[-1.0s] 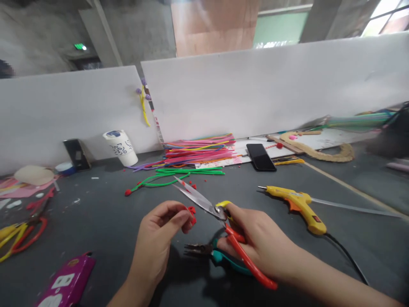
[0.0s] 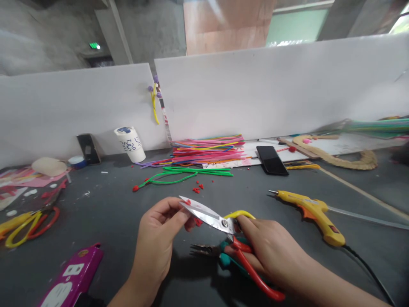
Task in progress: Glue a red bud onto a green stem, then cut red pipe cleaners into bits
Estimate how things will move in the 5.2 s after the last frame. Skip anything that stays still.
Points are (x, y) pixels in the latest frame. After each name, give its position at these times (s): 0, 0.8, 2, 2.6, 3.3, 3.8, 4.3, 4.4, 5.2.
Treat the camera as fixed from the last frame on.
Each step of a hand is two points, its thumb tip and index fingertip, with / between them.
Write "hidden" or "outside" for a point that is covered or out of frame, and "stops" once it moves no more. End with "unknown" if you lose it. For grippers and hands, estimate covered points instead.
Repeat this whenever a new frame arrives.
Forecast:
scissors with red and yellow handles: (226, 224) (225, 222) (232, 205) (243, 199) (236, 201) (232, 200) (232, 207) (235, 214) (232, 216)
short red pipe cleaner bit: (189, 202) (187, 199) (223, 233) (204, 211) hidden hidden hidden hidden hidden
short red pipe cleaner bit: hidden hidden hidden hidden hidden hidden (219, 229) (224, 236) hidden
left hand: (189, 208)/(188, 208) (189, 206)/(187, 206) (222, 237)/(220, 242) (204, 217)/(203, 222) (189, 192)/(188, 195) (181, 213)/(184, 218) (219, 225)/(212, 222) (226, 233)/(219, 228) (225, 245)/(229, 245)
right hand: (225, 247)/(241, 240) (227, 242)/(243, 241) (224, 231)/(228, 231) (236, 215)/(251, 222) (239, 218)/(252, 224) (228, 214)/(241, 222) (226, 230)/(226, 231) (226, 237)/(230, 237) (235, 244)/(242, 245)

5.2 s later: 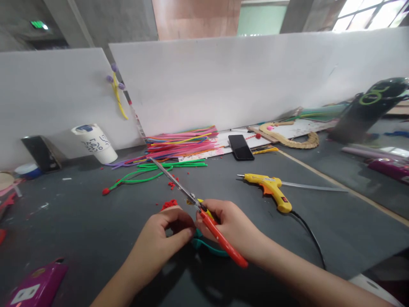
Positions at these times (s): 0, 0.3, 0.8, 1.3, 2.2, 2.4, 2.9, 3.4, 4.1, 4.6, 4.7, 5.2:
scissors with red and yellow handles: (197, 204) (195, 207) (195, 214) (196, 218) (195, 218) (195, 218) (195, 217) (195, 217) (196, 213) (205, 198) (205, 199) (198, 202)
short red pipe cleaner bit: hidden hidden (152, 198) (155, 199) (150, 197) (151, 198) (151, 197) (151, 197) (154, 197) (194, 224) (195, 225) (182, 214)
left hand: (192, 232)/(196, 231) (193, 232)/(195, 234) (153, 203)/(150, 199) (156, 203)/(154, 199) (148, 201)/(149, 199) (151, 203)/(152, 201) (152, 202)/(155, 203) (153, 201)/(156, 201) (155, 200)/(156, 201) (195, 226)/(196, 233) (196, 227)/(198, 233) (193, 227)/(194, 227)
right hand: (200, 228)/(205, 228) (196, 230)/(206, 230) (191, 238)/(207, 222) (193, 238)/(208, 228) (191, 238)/(207, 228) (190, 239)/(207, 229) (189, 238)/(206, 228) (189, 239)/(207, 229) (193, 232)/(211, 234) (193, 220)/(198, 223) (194, 223)/(199, 227) (200, 226)/(200, 226)

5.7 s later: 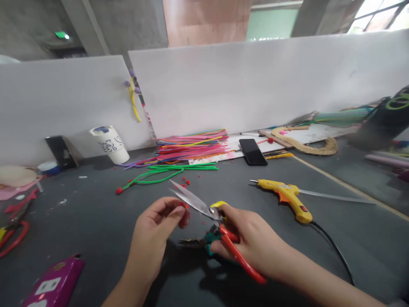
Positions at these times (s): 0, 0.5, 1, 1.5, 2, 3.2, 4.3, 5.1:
scissors with red and yellow handles: (215, 215) (215, 222) (214, 222) (215, 223) (214, 221) (219, 204) (214, 214) (209, 221)
short red pipe cleaner bit: (187, 206) (176, 203) (176, 203) (175, 204) (175, 201) (209, 234) (183, 211) (171, 200)
left hand: (184, 207)/(183, 208) (177, 209)/(176, 204) (178, 209)/(178, 209) (178, 207)/(178, 206) (177, 207)/(177, 205) (208, 229)/(209, 235) (185, 207)/(185, 208) (173, 204)/(174, 204)
right hand: (212, 243)/(226, 231) (211, 247)/(226, 237) (211, 244)/(227, 237) (211, 244)/(226, 238) (212, 241)/(229, 237) (211, 228)/(215, 233) (210, 242)/(223, 227) (206, 240)/(221, 236)

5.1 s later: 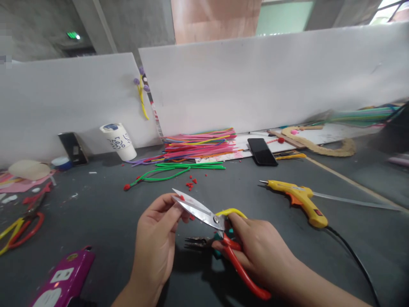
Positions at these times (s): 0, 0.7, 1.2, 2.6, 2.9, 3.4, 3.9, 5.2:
scissors with red and yellow handles: (218, 221) (219, 221) (219, 222) (226, 214) (235, 194) (227, 203) (232, 204) (221, 220)
short red pipe cleaner bit: (181, 198) (182, 198) (181, 198) (189, 201) (218, 225) (223, 230) (204, 211) (181, 196)
left hand: (184, 202)/(185, 202) (184, 204)/(184, 202) (184, 203)/(184, 203) (191, 204)/(191, 205) (220, 228)/(219, 234) (223, 230)/(220, 231) (205, 214)/(203, 215) (185, 203)/(186, 203)
right hand: (215, 240)/(230, 236) (215, 245)/(231, 236) (216, 241)/(230, 238) (220, 230)/(236, 239) (224, 220)/(222, 224) (230, 231)/(233, 232) (224, 228)/(235, 227) (216, 243)/(233, 235)

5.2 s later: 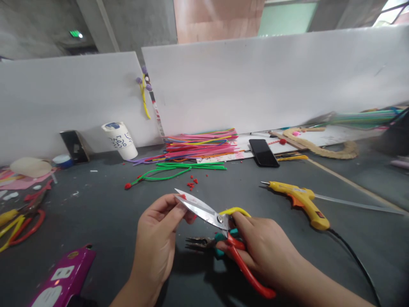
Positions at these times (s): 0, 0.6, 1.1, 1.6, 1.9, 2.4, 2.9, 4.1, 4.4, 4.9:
scissors with red and yellow handles: (222, 221) (221, 220) (233, 197) (230, 199) (234, 199) (243, 191) (232, 191) (240, 193) (236, 194) (228, 207)
short red pipe cleaner bit: (183, 196) (182, 195) (221, 228) (226, 233) (223, 230) (218, 224) hidden hidden hidden (191, 189)
short red pipe cleaner bit: hidden hidden hidden hidden hidden hidden hidden (188, 204) (201, 204) (221, 227)
left hand: (186, 203)/(188, 203) (186, 203)/(186, 200) (224, 231)/(222, 235) (225, 232)/(227, 239) (218, 224)/(216, 244) (217, 226)/(216, 231) (184, 196)/(183, 202) (187, 205)/(187, 207) (202, 206)/(199, 201) (225, 233)/(215, 223)
right hand: (218, 243)/(234, 235) (219, 241)/(236, 237) (225, 222)/(225, 226) (220, 223)/(224, 230) (223, 219)/(228, 227) (229, 205)/(237, 214) (237, 205)/(244, 212) (246, 208)/(255, 216) (239, 213)/(250, 219) (222, 231)/(228, 232)

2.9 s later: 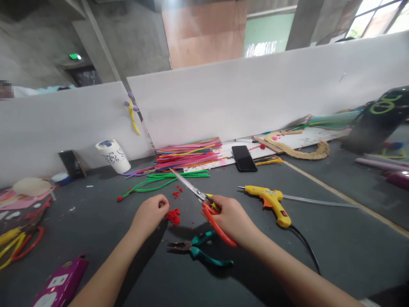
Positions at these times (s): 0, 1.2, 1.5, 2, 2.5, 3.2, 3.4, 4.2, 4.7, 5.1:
scissors with red and yellow handles: (204, 198) (210, 199) (207, 201) (199, 212) (206, 208) (200, 214) (199, 216) (198, 228) stops
short red pipe cleaner bit: hidden (171, 212) (180, 211) (192, 230) (187, 227) hidden hidden (161, 210) stops
left hand: (168, 205)/(168, 210) (170, 213)/(170, 214) (180, 213)/(178, 208) (194, 235)/(188, 227) (187, 225)/(186, 232) (195, 239)/(194, 237) (193, 241)/(193, 239) (162, 215)/(160, 215) (164, 217)/(164, 217) (161, 214)/(160, 213)
right hand: (207, 210)/(214, 215) (213, 213)/(221, 219) (208, 217)/(217, 222) (193, 233)/(198, 234) (195, 228)/(204, 230) (202, 240)/(200, 236) (202, 240)/(201, 238) (194, 251)/(209, 239) (193, 246)/(212, 238) (193, 247)/(210, 239)

